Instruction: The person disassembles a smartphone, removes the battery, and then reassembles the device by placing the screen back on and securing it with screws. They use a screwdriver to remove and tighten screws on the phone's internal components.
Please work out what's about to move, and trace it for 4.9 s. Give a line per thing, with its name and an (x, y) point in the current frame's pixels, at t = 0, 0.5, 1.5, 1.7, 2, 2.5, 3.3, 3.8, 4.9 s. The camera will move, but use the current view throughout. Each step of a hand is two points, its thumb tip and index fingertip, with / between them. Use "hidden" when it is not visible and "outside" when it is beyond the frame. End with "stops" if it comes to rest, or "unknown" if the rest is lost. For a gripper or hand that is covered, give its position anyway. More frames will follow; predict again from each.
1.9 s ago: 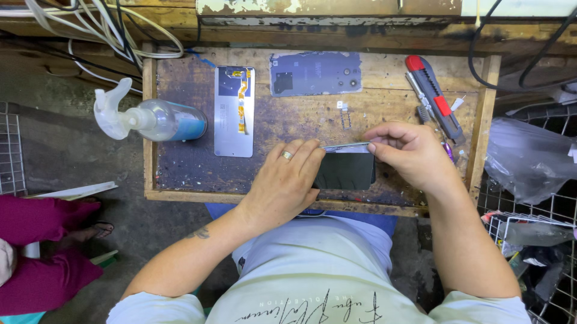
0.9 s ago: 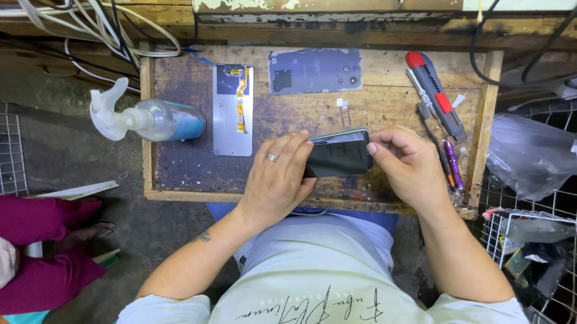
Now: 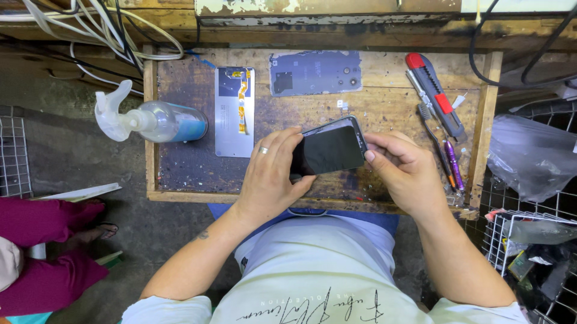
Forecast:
smartphone with open back: (321, 150) (335, 173) (336, 180) (336, 178) (336, 175) (335, 168) (339, 162) (340, 165) (344, 171)
left hand: (311, 174)/(301, 133) (321, 191)/(335, 162) (325, 182)/(341, 171) (325, 180)/(339, 170) (329, 178)/(337, 170) (328, 172)/(336, 157) (331, 162)/(335, 160) (331, 163)/(335, 166) (339, 179)/(341, 163)
right hand: (367, 156)/(362, 139) (375, 154)/(376, 134) (380, 159)/(379, 152) (380, 160)/(377, 150) (371, 164)/(371, 152) (365, 167)/(363, 156) (348, 185)/(336, 171) (322, 200)/(316, 186) (353, 183)/(386, 152)

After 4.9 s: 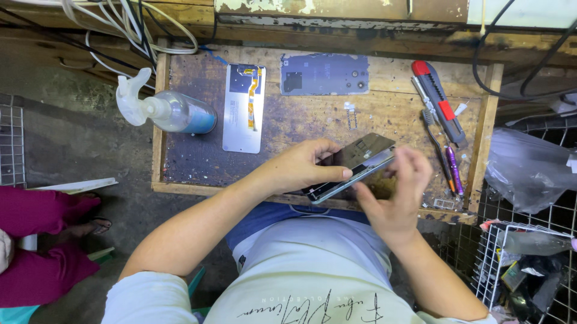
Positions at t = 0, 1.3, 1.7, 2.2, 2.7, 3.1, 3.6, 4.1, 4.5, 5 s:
smartphone with open back: (352, 169) (352, 163) (355, 171) (361, 156) (351, 155) (336, 156) (338, 156) (338, 156) (340, 156) (345, 155)
left hand: (347, 176)/(348, 162) (344, 194)/(337, 141) (342, 197)/(347, 150) (318, 154)/(318, 139) (307, 150)/(306, 134) (311, 149)/(313, 129) (315, 149)/(318, 130) (318, 148)/(320, 132) (319, 148)/(322, 129) (322, 146)/(325, 125)
right hand: (360, 181)/(396, 150) (378, 180)/(394, 152) (386, 168)/(388, 153) (409, 161)/(408, 149) (380, 175)/(386, 160) (363, 176)/(358, 154) (363, 179)/(358, 156) (364, 178)/(360, 155) (365, 178)/(362, 154) (364, 175)/(368, 148)

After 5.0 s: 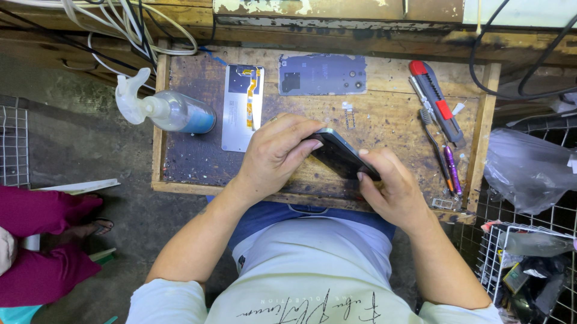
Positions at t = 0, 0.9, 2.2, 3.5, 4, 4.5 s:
smartphone with open back: (341, 155) (354, 137) (360, 136) (326, 160) (319, 165) (315, 160)
left hand: (318, 146)/(320, 125) (309, 123)/(300, 96) (303, 136)/(303, 121) (304, 185)/(304, 143) (305, 174)/(309, 149) (306, 167)/(312, 142)
right hand: (361, 175)/(363, 148) (361, 169)/(364, 146) (359, 171)/(364, 148) (358, 165)/(363, 152) (359, 173)/(366, 159) (380, 163)/(382, 154)

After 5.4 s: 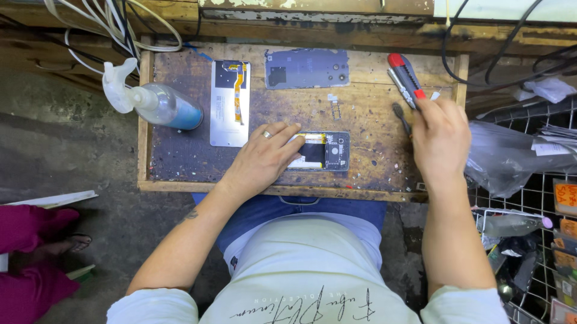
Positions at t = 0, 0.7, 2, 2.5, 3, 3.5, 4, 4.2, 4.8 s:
metal tweezers: (402, 91) (408, 96) (372, 139) (370, 143) (361, 132) (354, 131) (343, 131) hidden hidden
left hand: (297, 157)/(301, 139) (281, 163)/(277, 147) (323, 143)/(326, 146) (322, 147)/(322, 148) (319, 145)/(330, 139) (312, 145)/(329, 136) (317, 162)/(317, 129) (306, 177)/(305, 135) (305, 176)/(304, 134)
right hand: (420, 117)/(419, 106) (409, 101)/(444, 72) (372, 144)/(407, 133) (367, 146)/(403, 134) (352, 138)/(374, 120) (346, 136)/(364, 120) (336, 137)/(343, 130) (337, 133)/(355, 135) (328, 138)/(345, 133)

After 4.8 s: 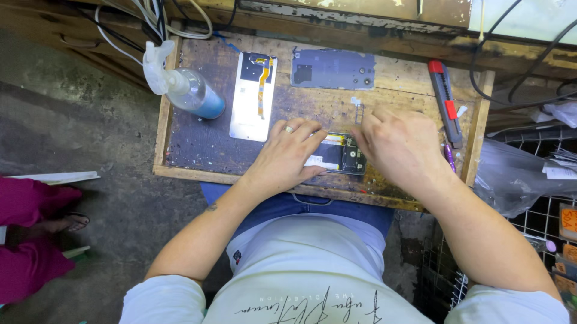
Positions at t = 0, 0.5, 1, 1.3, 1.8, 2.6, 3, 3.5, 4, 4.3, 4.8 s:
metal tweezers: hidden hidden (365, 128) (400, 143) (386, 163) hidden hidden hidden hidden hidden hidden
left hand: (321, 174)/(325, 132) (320, 175)/(326, 133) (321, 174)/(326, 133) (321, 174)/(326, 135) (324, 197)/(317, 157) (325, 202)/(319, 160) stops
right hand: (352, 137)/(370, 133) (355, 137)/(372, 136) (374, 133)/(375, 124) (403, 150)/(412, 148) (442, 166)/(447, 160) (366, 154)/(357, 137) (365, 150)/(357, 136) (363, 150)/(354, 136) (364, 150)/(357, 137) (364, 149)/(356, 136) (368, 152)/(360, 139)

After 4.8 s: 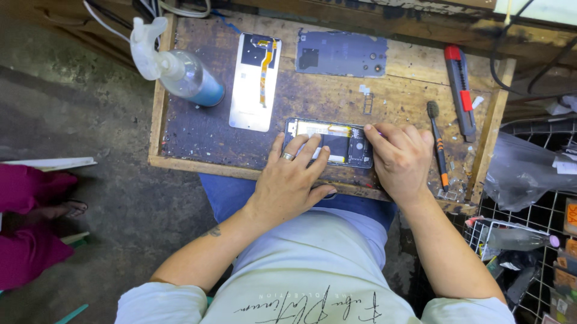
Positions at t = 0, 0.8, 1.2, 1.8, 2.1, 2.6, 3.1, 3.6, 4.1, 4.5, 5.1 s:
purple screwdriver: hidden hidden hidden (369, 134) (385, 120) (389, 121) hidden hidden hidden hidden hidden
right hand: (376, 142)/(368, 128) (377, 142)/(370, 130) (372, 140)/(365, 127) (378, 143)/(375, 129) (392, 131)/(393, 118) (395, 132)/(395, 119) (390, 139)/(387, 127) (388, 139)/(383, 127) (389, 137)/(385, 127) (382, 139)/(378, 129) (375, 139)/(368, 126)

